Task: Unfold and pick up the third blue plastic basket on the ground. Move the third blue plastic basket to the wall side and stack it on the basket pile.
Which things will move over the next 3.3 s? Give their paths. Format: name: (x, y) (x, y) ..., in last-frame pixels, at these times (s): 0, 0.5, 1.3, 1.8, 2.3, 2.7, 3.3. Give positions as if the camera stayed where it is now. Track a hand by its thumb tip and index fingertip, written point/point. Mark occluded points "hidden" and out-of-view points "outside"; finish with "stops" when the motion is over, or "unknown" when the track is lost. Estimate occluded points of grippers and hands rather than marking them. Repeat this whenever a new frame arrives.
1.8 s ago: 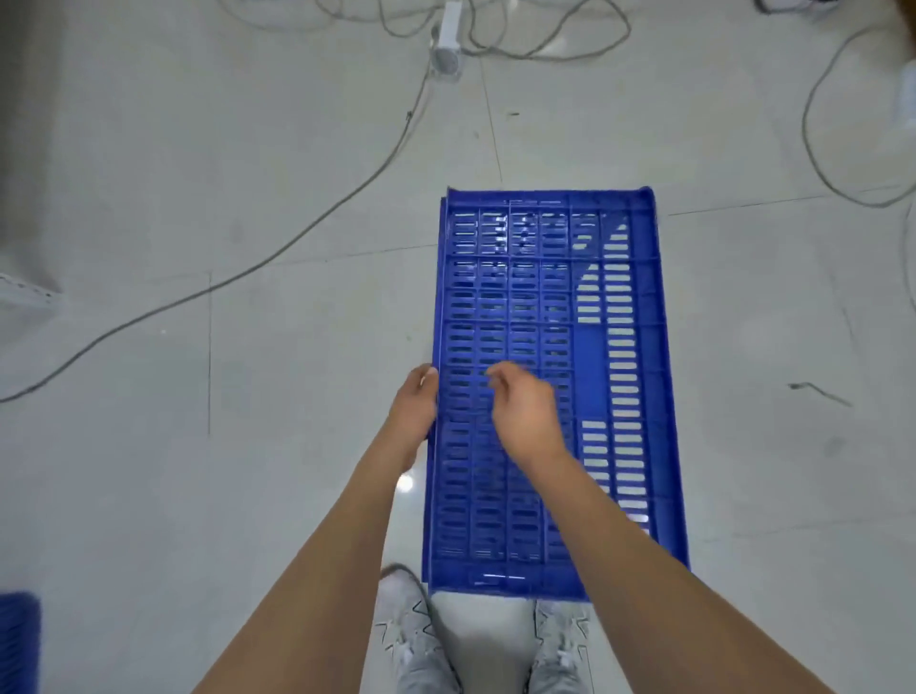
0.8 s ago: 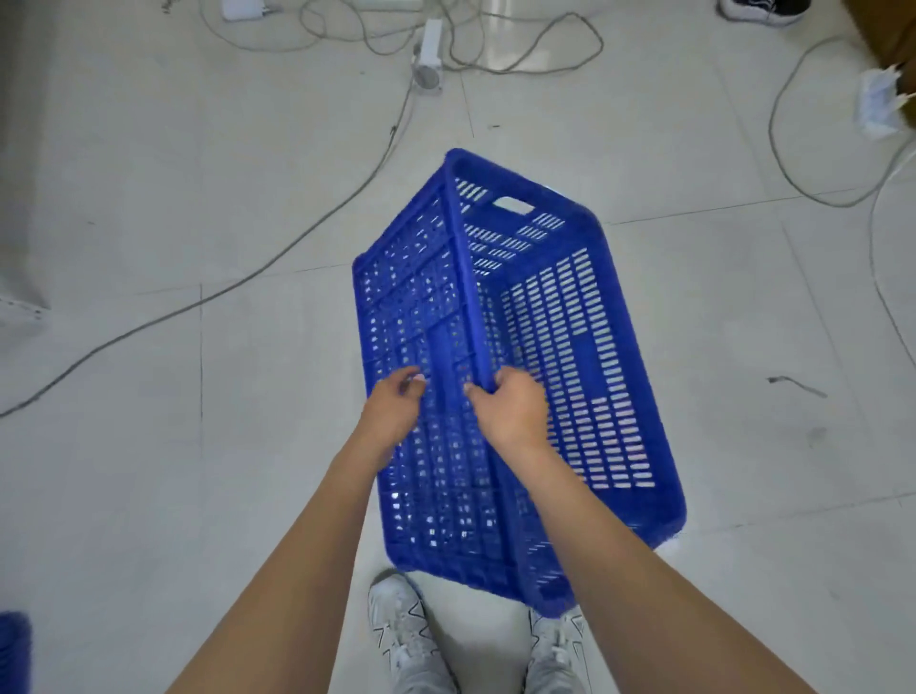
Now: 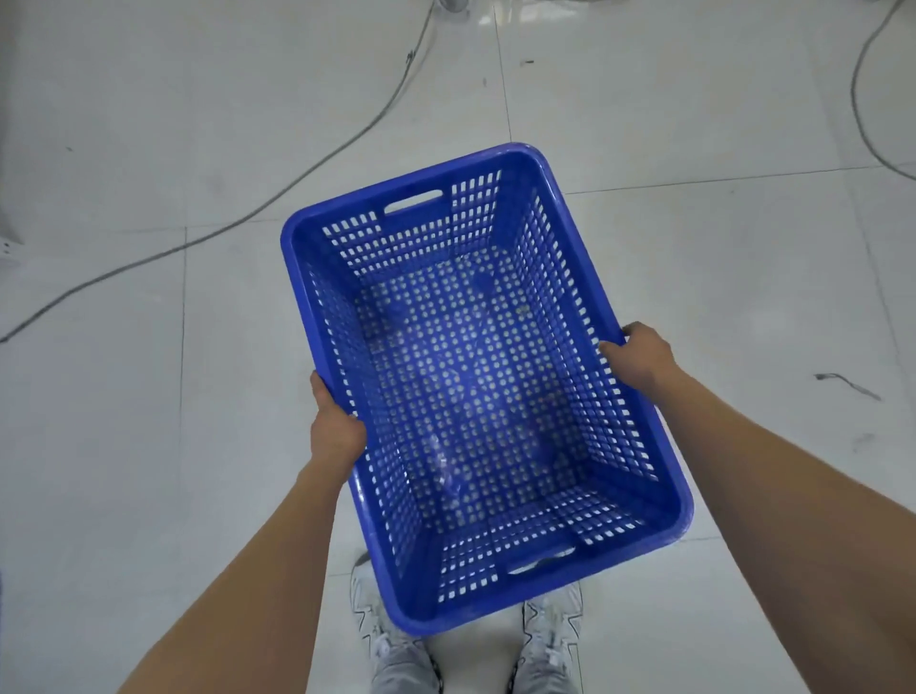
blue perforated plastic basket: (478, 386) (486, 388) (451, 399) hidden hidden hidden hidden
left hand: (372, 408)/(317, 370) (358, 387)/(353, 359) (85, 396)/(89, 389) unknown
right hand: (602, 342)/(623, 336) (617, 390)/(626, 380) (758, 301)/(738, 278) unknown

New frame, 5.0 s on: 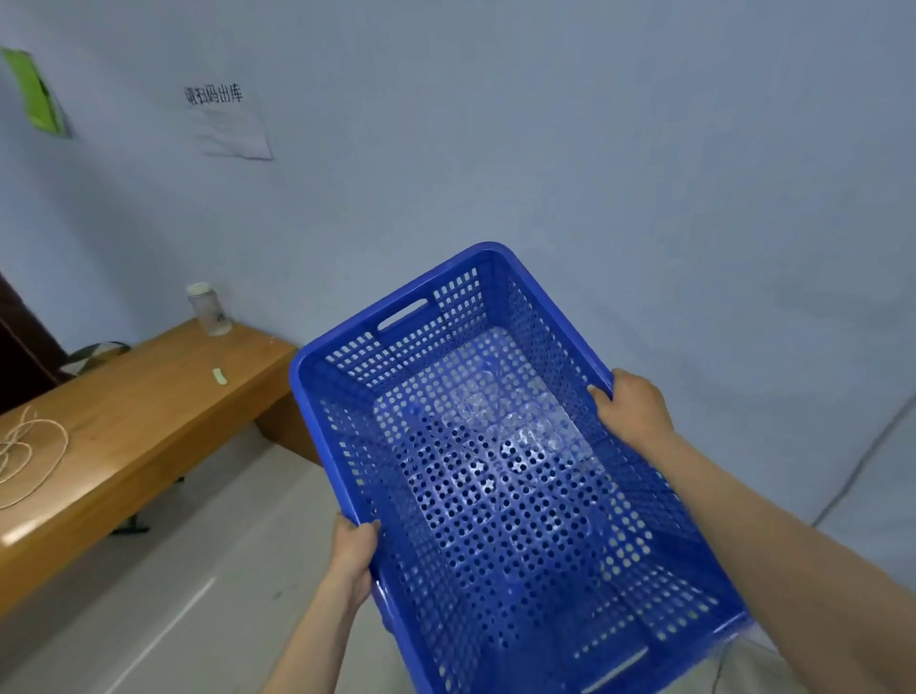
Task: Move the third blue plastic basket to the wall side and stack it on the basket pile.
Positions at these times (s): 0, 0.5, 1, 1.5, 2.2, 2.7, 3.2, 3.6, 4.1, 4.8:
blue perforated plastic basket: (501, 479) (479, 480) (471, 466) (459, 466) (458, 460) (462, 458) (463, 471) (462, 457) (463, 450) (469, 440)
left hand: (380, 525)/(374, 503) (400, 556)/(401, 543) (415, 555)/(411, 542) (431, 556)/(425, 542) (428, 527)/(421, 527) (429, 534)/(428, 535) (399, 487)/(399, 505) (352, 399)/(337, 389) (353, 392)/(350, 396) (363, 391)/(359, 394)
right hand: (594, 386)/(610, 400) (518, 364)/(533, 371) (494, 370)/(491, 363) (525, 390)/(522, 370) (598, 512)/(631, 519) (604, 501)/(603, 500) (602, 490)/(608, 501) (601, 486)/(607, 498) (603, 461)/(609, 474) (610, 444)/(612, 452)

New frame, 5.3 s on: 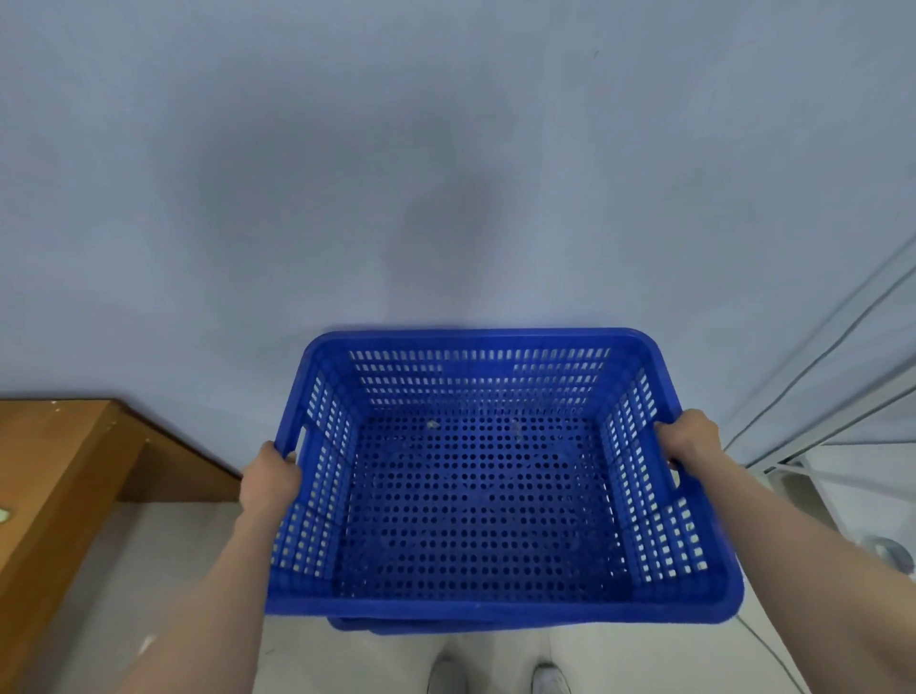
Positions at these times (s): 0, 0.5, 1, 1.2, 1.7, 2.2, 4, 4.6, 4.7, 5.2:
blue perforated plastic basket: (490, 484) (485, 480) (487, 482) (488, 484) (481, 485) (480, 477) (474, 394) stops
left hand: (290, 457)/(282, 462) (294, 461)/(285, 467) (292, 469)/(283, 474) (292, 473)/(282, 476) (295, 455)/(284, 466) (294, 455)/(282, 464) (379, 583)/(376, 588) (372, 614)/(398, 598) (382, 626)/(398, 611) (426, 613)/(432, 610)
right hand: (659, 426)/(668, 439) (655, 417)/(665, 427) (653, 419)/(667, 427) (656, 418)/(665, 432) (653, 411)/(664, 428) (647, 414)/(677, 415) (555, 586)/(544, 588) (569, 606)/(559, 604) (567, 629)/(555, 624) (515, 623)/(512, 620)

